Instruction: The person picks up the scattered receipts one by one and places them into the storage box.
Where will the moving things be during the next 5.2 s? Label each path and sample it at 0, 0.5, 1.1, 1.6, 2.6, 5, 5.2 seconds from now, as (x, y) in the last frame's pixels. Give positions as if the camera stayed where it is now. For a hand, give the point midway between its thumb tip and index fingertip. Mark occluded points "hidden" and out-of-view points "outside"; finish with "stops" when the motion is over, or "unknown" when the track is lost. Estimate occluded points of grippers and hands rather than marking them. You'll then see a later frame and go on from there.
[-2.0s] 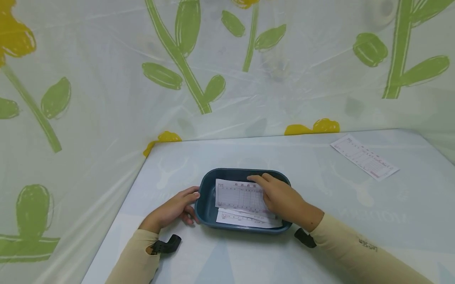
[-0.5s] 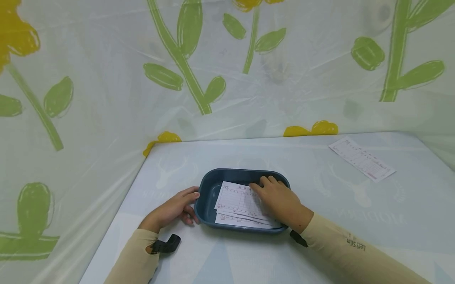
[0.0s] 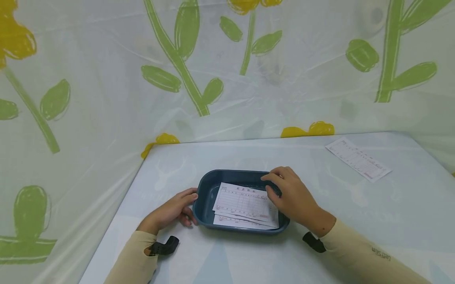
right hand: (264, 186) (285, 179) (315, 167) (330, 160) (371, 156) unknown

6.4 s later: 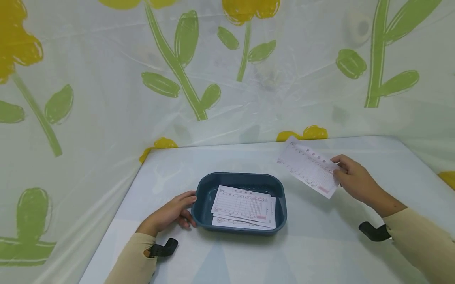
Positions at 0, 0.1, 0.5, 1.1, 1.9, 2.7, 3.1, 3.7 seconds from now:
white printed receipt: (310, 167) (306, 168) (292, 176) (269, 179) (249, 189) (246, 200) (247, 199) (245, 203)
right hand: (331, 166) (328, 167) (312, 172) (292, 176) (271, 183) (266, 193) stops

